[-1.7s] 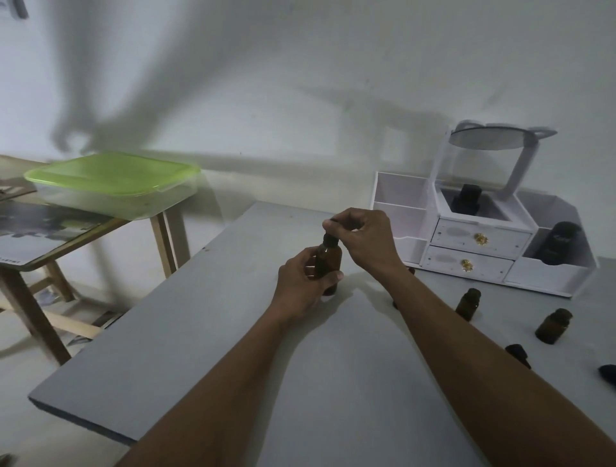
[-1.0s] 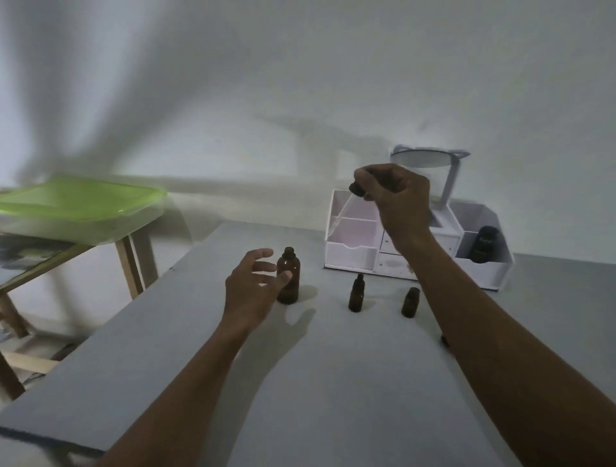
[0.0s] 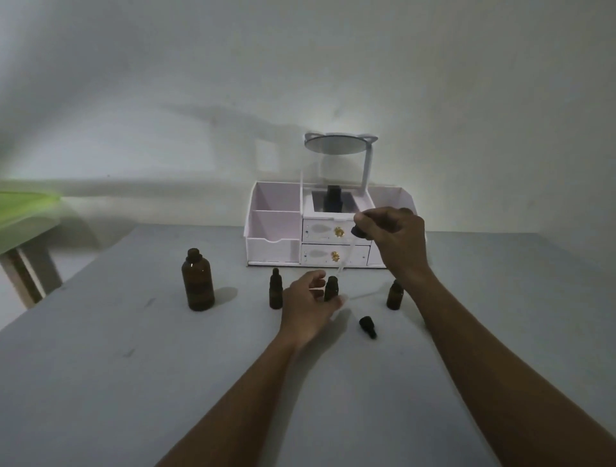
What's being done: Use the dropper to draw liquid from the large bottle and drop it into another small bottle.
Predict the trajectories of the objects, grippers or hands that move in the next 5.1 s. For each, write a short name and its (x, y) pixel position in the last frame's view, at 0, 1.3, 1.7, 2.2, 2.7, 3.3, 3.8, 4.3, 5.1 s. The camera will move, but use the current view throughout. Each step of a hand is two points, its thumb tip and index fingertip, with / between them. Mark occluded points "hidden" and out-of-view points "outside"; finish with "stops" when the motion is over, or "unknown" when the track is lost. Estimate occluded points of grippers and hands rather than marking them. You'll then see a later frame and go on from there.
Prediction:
large dropper with black cap: (359, 232) (347, 226) (286, 197) (216, 198) (192, 224) (192, 255) (191, 254) (217, 162) (364, 230)
left hand: (346, 296)/(325, 271) (343, 293)/(322, 267) (255, 314)/(248, 300) (205, 283)/(186, 254) (203, 284)/(192, 261) (202, 282)/(191, 261) (202, 281)/(191, 261) (189, 274)/(175, 255) (340, 295)/(320, 270)
right hand: (359, 214)/(359, 215) (344, 208)/(345, 209) (286, 178)/(285, 176) (217, 182)/(217, 180) (186, 211)/(188, 211) (186, 239)/(189, 243) (184, 238)/(187, 240) (221, 143)/(217, 143) (365, 213)/(364, 212)

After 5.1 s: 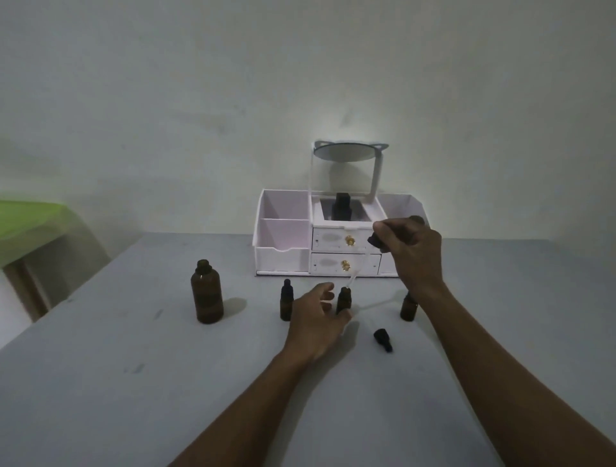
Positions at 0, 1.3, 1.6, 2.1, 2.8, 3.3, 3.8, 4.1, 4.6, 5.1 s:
large dropper with black cap: (377, 241) (361, 257) (366, 241) (278, 208) (212, 221) (200, 262) (202, 266) (199, 249) (270, 180) (365, 231)
left hand: (353, 307)/(332, 281) (348, 305)/(340, 290) (352, 311)/(335, 282) (235, 323)/(228, 311) (215, 292)/(200, 271) (216, 290)/(201, 272) (216, 290)/(202, 272) (219, 293)/(199, 271) (235, 310)/(226, 302) (351, 314)/(325, 287)
right hand: (378, 223)/(378, 222) (359, 237)/(361, 243) (364, 222)/(364, 224) (279, 195)/(281, 190) (207, 207)/(210, 205) (192, 250)/(197, 251) (196, 250)/(201, 257) (190, 237)/(196, 238) (268, 162)/(268, 165) (363, 216)/(364, 214)

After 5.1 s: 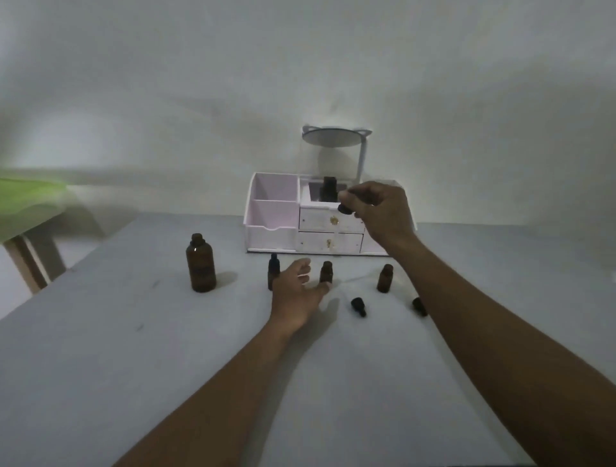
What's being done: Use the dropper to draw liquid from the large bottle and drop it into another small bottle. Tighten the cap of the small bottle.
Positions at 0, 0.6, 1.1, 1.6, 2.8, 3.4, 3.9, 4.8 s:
large dropper with black cap: (345, 209) (345, 223) (338, 232) (339, 211) (205, 196) (197, 238) stops
small dropper with black cap: (358, 304) (358, 304) (358, 304) (358, 304) (358, 304) (358, 304) (358, 304) (339, 245)
left hand: (332, 284)/(309, 261) (341, 281)/(322, 260) (334, 280)/(328, 265) (333, 283)/(316, 262) (211, 266)/(195, 246) (201, 263)/(180, 248) (293, 291)/(289, 286) (334, 278)/(322, 259)
right hand: (343, 194)/(344, 193) (342, 209)/(344, 209) (334, 217)/(337, 222) (335, 195)/(337, 194) (201, 182)/(200, 182) (204, 222)/(212, 210) (361, 296)/(338, 290) (336, 246)/(337, 235)

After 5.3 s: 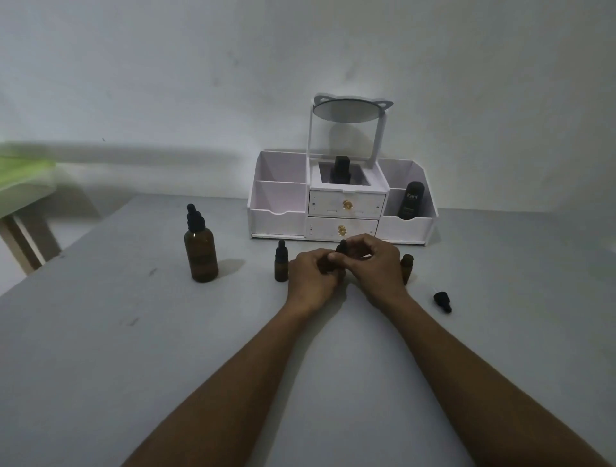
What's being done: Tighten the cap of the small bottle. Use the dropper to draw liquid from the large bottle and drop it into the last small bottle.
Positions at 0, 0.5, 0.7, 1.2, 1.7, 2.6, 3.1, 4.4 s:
left hand: (343, 266)/(343, 253) (344, 268)/(342, 252) (343, 267)/(342, 252) (345, 268)/(343, 252) (343, 268)/(343, 253) (344, 267)/(345, 252) (345, 268)/(346, 252) (214, 256)/(192, 235)
right hand: (331, 254)/(340, 243) (336, 252)/(341, 233) (334, 254)/(341, 237) (339, 252)/(342, 232) (333, 252)/(342, 235) (338, 253)/(341, 237) (336, 253)/(343, 241) (183, 210)/(188, 207)

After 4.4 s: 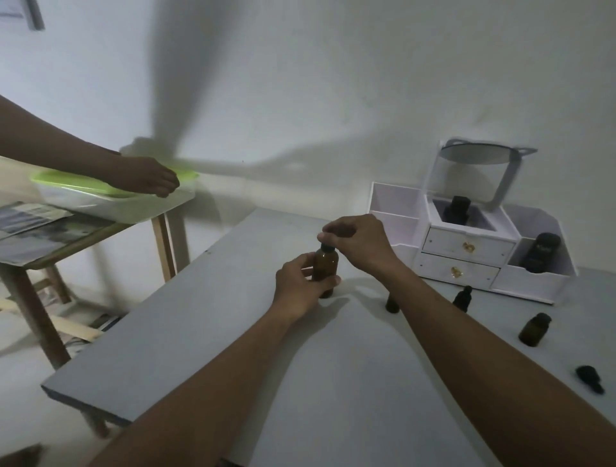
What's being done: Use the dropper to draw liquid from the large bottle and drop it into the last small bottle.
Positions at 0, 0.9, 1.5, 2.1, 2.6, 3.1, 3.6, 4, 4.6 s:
large dropper with black cap: (327, 245) (349, 192) (524, 199) (607, 264) (591, 270) (590, 275) (584, 281) (599, 253) (401, 210)
left hand: (341, 278)/(319, 255) (342, 281)/(316, 253) (417, 324)/(411, 315) (559, 332)/(522, 297) (562, 340)/(540, 316) (552, 339)/(535, 316) (550, 341)/(542, 320) (558, 334)/(530, 305) (333, 283)/(323, 272)
right hand: (322, 233)/(324, 230) (347, 176)/(347, 180) (526, 176)/(529, 175) (608, 248)/(613, 246) (591, 252)/(596, 251) (592, 258)/(597, 259) (585, 264)/(585, 269) (605, 238)/(607, 232) (403, 197)/(405, 190)

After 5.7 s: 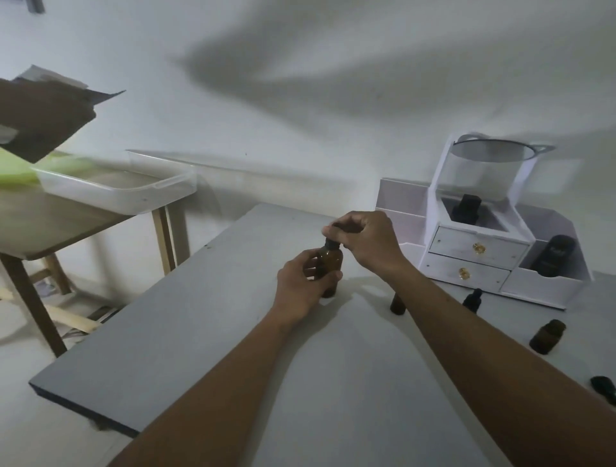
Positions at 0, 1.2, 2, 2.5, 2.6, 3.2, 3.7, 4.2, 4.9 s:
large dropper with black cap: (332, 244) (428, 172) outside outside outside (604, 285) (560, 227) (385, 200) (343, 217)
left hand: (339, 272)/(327, 250) (329, 293)/(322, 284) (575, 348)/(537, 307) (569, 350)/(539, 315) (565, 349)/(543, 319) (562, 351)/(543, 320) (498, 344)/(485, 327) (329, 286)/(313, 265) (344, 273)/(326, 249)
right hand: (326, 229)/(329, 231) (429, 151)/(428, 155) outside (614, 263)/outside (610, 264)/outside (604, 267)/(606, 273) (557, 201)/(560, 203) (384, 182)/(387, 180) (339, 202)/(341, 203)

